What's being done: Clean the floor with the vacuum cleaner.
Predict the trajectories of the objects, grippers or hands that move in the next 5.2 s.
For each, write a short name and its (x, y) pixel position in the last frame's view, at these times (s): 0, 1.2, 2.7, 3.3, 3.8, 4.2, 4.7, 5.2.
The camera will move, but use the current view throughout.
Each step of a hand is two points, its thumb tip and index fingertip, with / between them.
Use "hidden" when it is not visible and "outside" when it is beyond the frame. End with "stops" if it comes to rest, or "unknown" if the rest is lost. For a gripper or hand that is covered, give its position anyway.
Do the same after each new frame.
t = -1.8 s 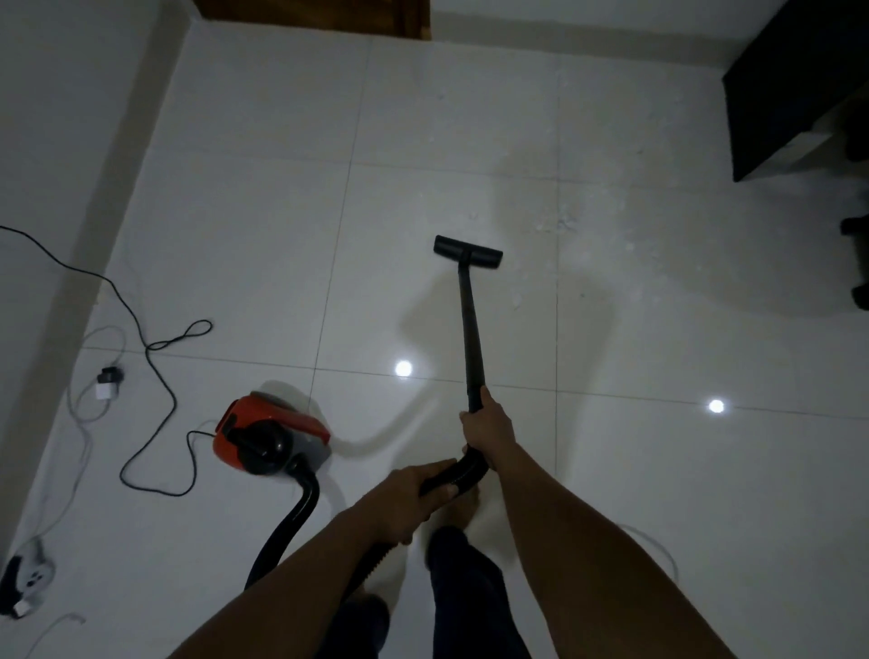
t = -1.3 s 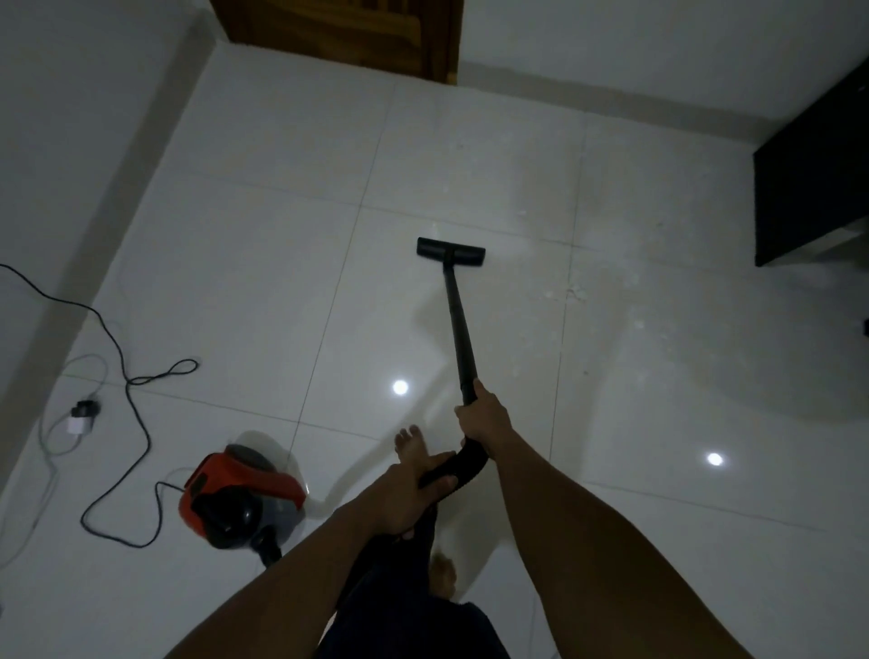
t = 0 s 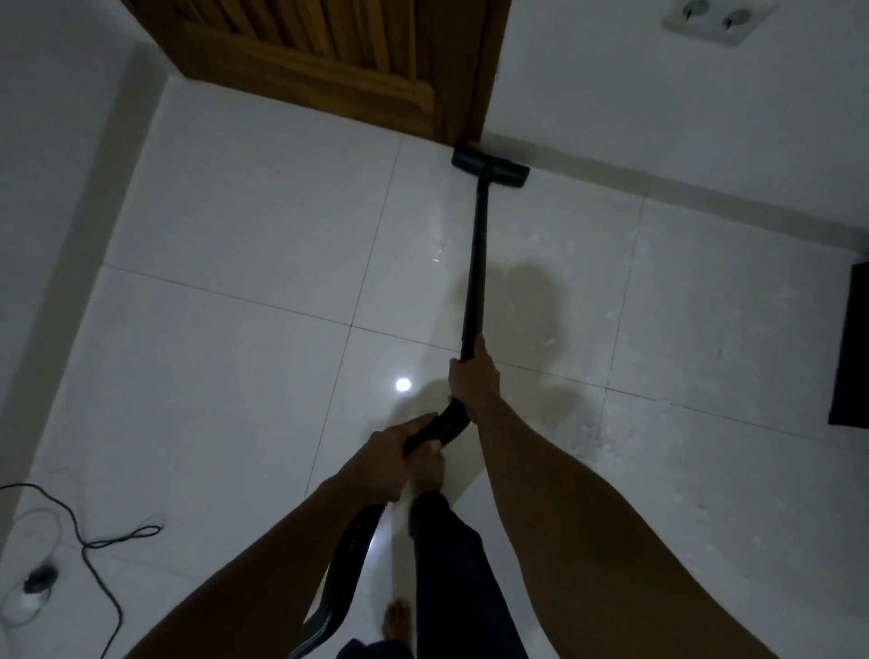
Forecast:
black vacuum wand with floor nozzle: (477, 279) (459, 612) outside outside outside outside outside (560, 498)
left hand: (436, 438)/(434, 408) outside outside outside outside outside outside outside
right hand: (454, 362)/(477, 333) outside/(470, 616) outside outside outside outside outside (531, 576)/(555, 542)

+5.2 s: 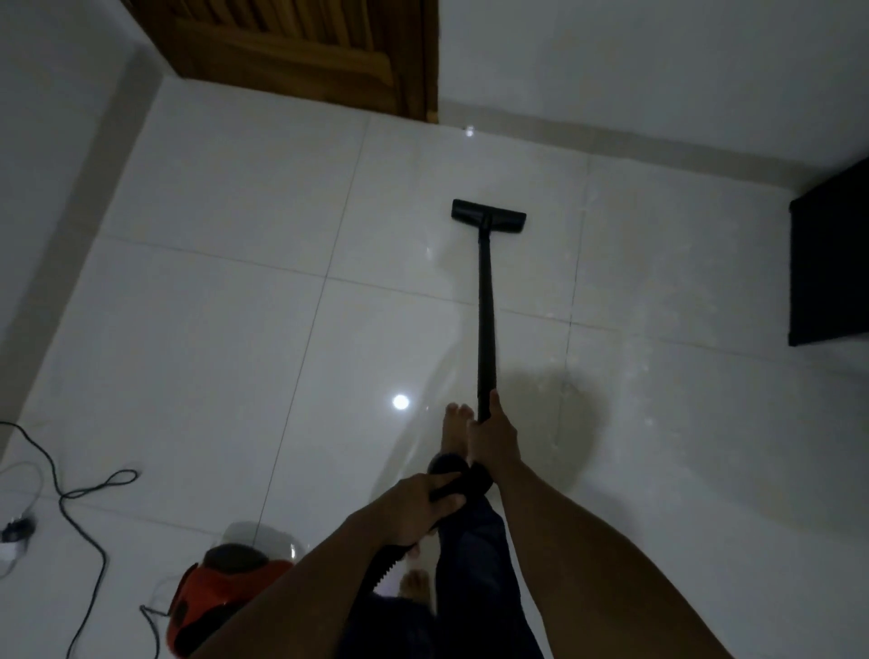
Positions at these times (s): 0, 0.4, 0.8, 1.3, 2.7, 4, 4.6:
black vacuum wand with floor nozzle: (486, 319) (501, 203) (499, 172) (473, 223) outside outside outside
left hand: (467, 492)/(467, 477) (481, 337)/(476, 328) (473, 301)/(475, 292) (431, 388)/(432, 370) outside outside outside
right hand: (471, 407)/(495, 385) (488, 295)/(510, 272) (486, 264)/(507, 241) (457, 323)/(484, 293) outside outside outside

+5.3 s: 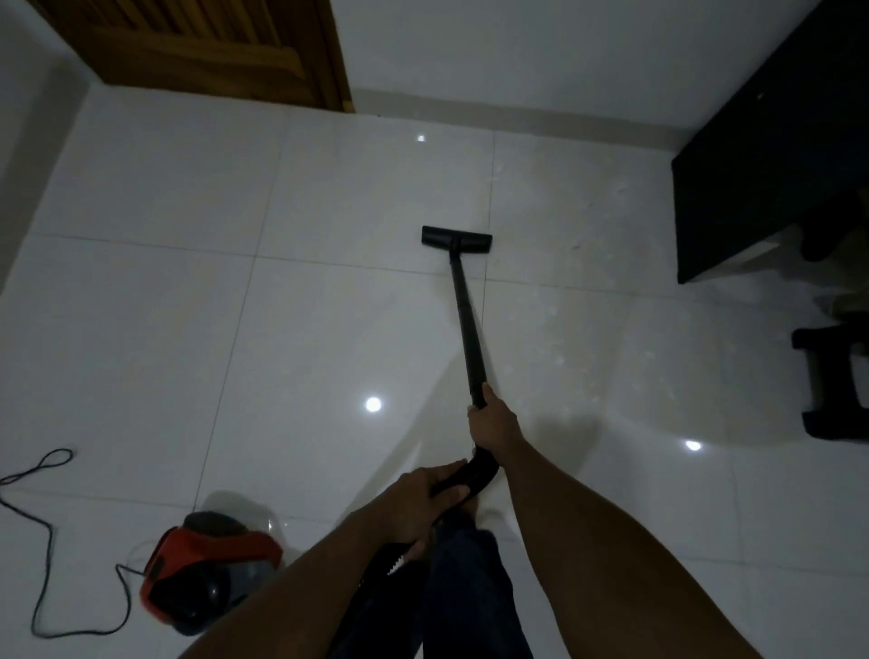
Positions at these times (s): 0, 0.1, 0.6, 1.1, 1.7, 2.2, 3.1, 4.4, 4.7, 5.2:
black vacuum wand with floor nozzle: (468, 329) (461, 299) (466, 162) (464, 115) (465, 123) (438, 226) (452, 577) outside outside outside
left hand: (470, 484)/(470, 457) (465, 438)/(467, 424) (461, 265)/(460, 261) (447, 215)/(446, 213) (443, 235)/(443, 233) (393, 379)/(400, 362) outside outside outside outside
right hand: (473, 404)/(487, 379) (470, 372)/(482, 350) (467, 235)/(480, 222) (461, 185)/(475, 177) (459, 203)/(475, 193) (425, 319)/(448, 298) outside/(462, 636) outside outside outside

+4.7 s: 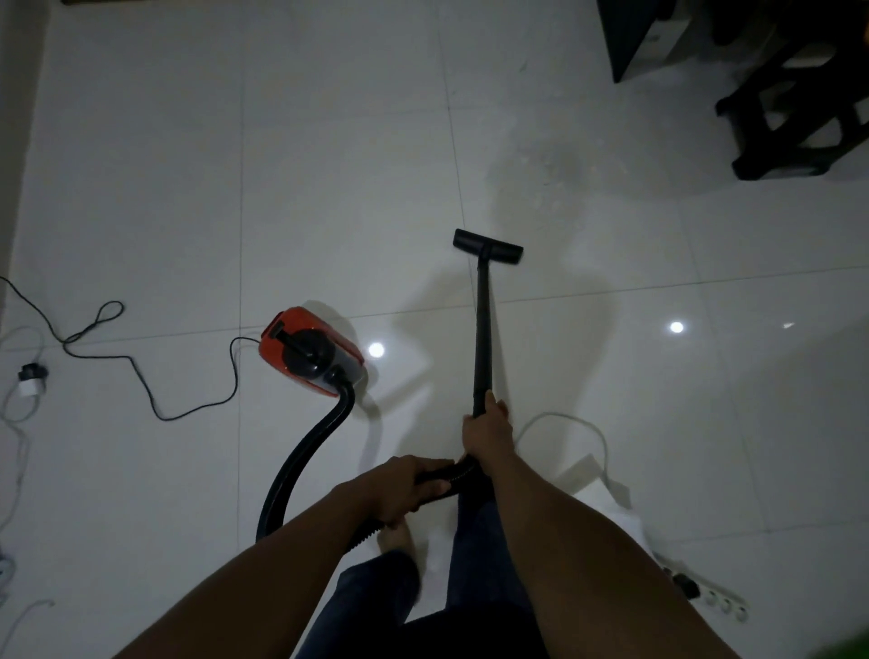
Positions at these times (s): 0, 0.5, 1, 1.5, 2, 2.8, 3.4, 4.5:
black vacuum wand with floor nozzle: (483, 337) (541, 193) (529, 93) outside outside outside outside (593, 79)
left hand: (449, 479)/(456, 453) (555, 296)/(552, 288) (551, 168)/(543, 181) (518, 45)/(516, 64) outside outside outside (592, 203)/(580, 204)
right hand: (467, 419)/(484, 396) (539, 274)/(551, 250) (537, 167)/(543, 148) (508, 69)/(516, 59) outside outside outside (587, 170)/(599, 149)

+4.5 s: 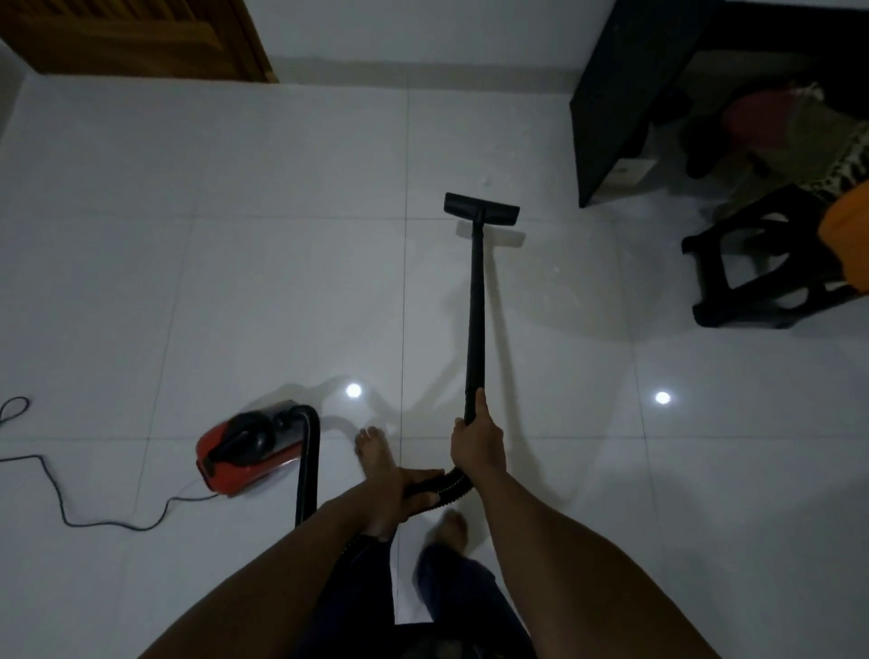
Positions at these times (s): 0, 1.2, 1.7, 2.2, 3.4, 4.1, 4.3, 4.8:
black vacuum wand with floor nozzle: (477, 319) outside outside (490, 575) (474, 252) (463, 104) (456, 65) (456, 35)
left hand: (441, 491)/(444, 466) outside outside outside (470, 358)/(474, 349) (459, 171)/(463, 180) (455, 125)/(457, 137) (453, 101)/(454, 110)
right hand: (462, 418)/(484, 387) outside outside outside/(501, 609) (479, 327)/(493, 300) (464, 175)/(479, 162) (463, 135)/(473, 121) (459, 100)/(469, 88)

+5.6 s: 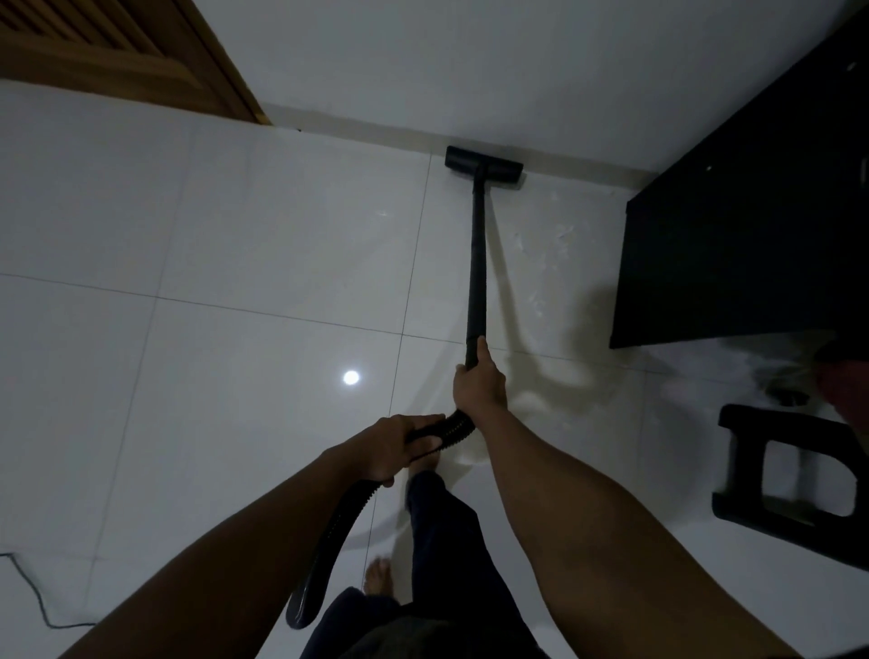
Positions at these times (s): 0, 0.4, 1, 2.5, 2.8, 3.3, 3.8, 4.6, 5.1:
black vacuum wand with floor nozzle: (478, 272) (479, 381) outside outside outside outside outside (564, 624) (572, 453)
left hand: (441, 436)/(445, 410) (421, 587)/(428, 549) outside outside outside outside outside outside (554, 637)/(552, 596)
right hand: (464, 365)/(485, 335) (458, 479)/(484, 441) outside outside outside outside outside outside/(570, 627) (556, 531)/(573, 488)

